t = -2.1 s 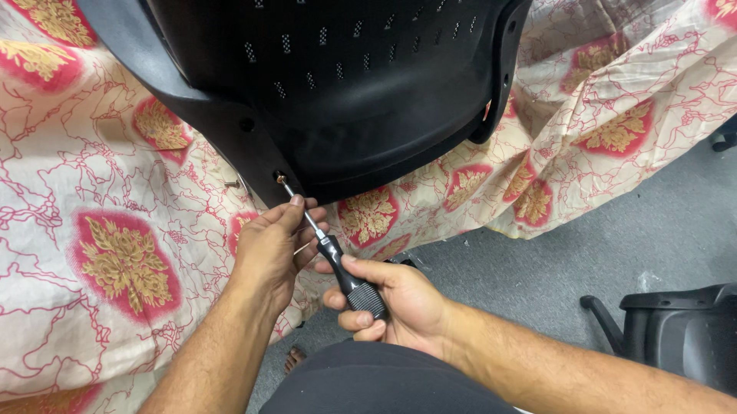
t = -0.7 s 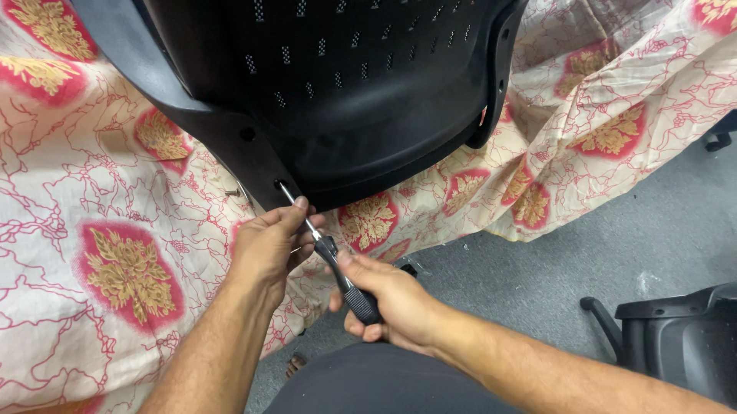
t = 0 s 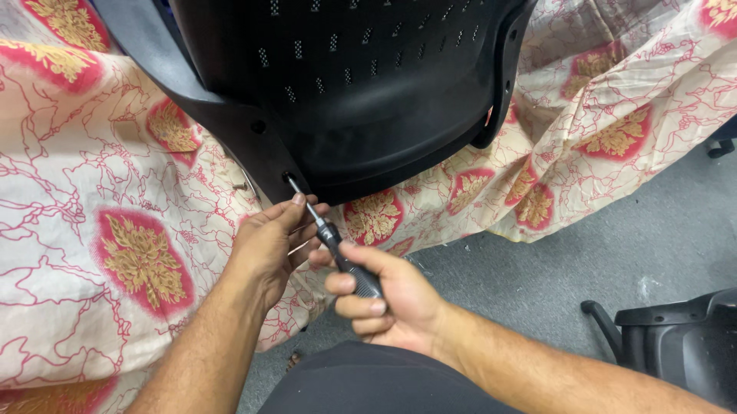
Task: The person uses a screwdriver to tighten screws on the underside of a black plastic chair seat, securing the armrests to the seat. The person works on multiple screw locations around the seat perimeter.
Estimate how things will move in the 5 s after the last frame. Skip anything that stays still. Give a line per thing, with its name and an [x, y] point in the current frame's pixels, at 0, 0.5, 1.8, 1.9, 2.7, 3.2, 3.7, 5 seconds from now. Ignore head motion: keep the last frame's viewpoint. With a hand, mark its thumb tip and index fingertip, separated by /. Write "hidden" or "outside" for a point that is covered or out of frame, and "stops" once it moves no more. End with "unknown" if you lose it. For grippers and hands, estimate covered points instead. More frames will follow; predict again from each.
black-handled screwdriver: [332, 239] [335, 234] [334, 243] [326, 245] [322, 251] [321, 244] [325, 242] [328, 247]
left hand: [299, 200]/[313, 204] [258, 166]/[251, 179] [250, 151]/[254, 148] [252, 151]/[255, 147] [267, 180]/[263, 194] [272, 178]/[264, 186] [256, 143]/[255, 142] [254, 146]/[259, 144]
right hand: [335, 251]/[310, 266] [351, 251]/[318, 259] [333, 263]/[337, 257] [334, 252]/[322, 262] [334, 256]/[330, 266] [321, 266]/[304, 268] [338, 247]/[312, 266] [331, 274]/[334, 266]

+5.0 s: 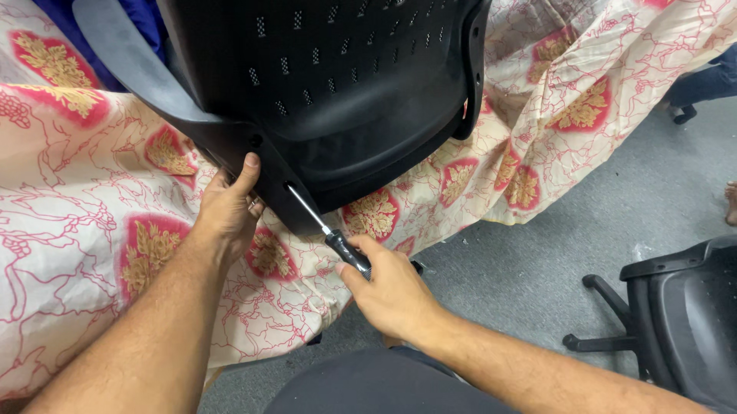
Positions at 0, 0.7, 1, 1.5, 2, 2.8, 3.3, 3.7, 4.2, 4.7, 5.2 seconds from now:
right hand: [344, 266]/[345, 259] [342, 260]/[348, 246] [347, 264]/[341, 262] [343, 254]/[338, 259] [340, 247]/[327, 258] [346, 258]/[340, 252] [352, 252]/[340, 252] [348, 241]/[333, 249] [342, 250]/[336, 255] [339, 261]/[333, 260] [345, 258]/[343, 243]

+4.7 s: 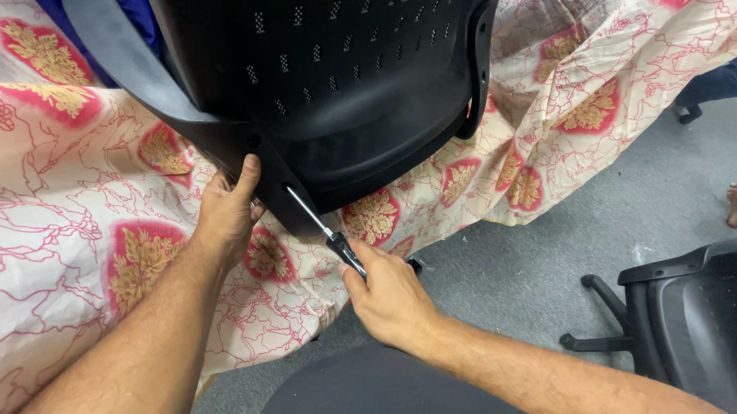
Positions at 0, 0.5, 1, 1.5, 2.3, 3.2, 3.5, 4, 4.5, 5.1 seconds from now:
left hand: [256, 157]/[262, 160] [251, 156]/[256, 158] [252, 153]/[259, 159] [254, 153]/[260, 159] [253, 154]/[256, 144] [256, 155]/[264, 154] [255, 156]/[261, 155] [266, 176]/[259, 188] [320, 212]/[334, 223] [324, 210]/[341, 220]
right hand: [339, 266]/[333, 264] [345, 263]/[344, 247] [340, 265]/[343, 255] [341, 260]/[340, 255] [345, 256]/[343, 255] [352, 236]/[324, 251] [338, 268]/[338, 257] [335, 268]/[336, 258] [327, 274]/[329, 260] [330, 262]/[344, 280]

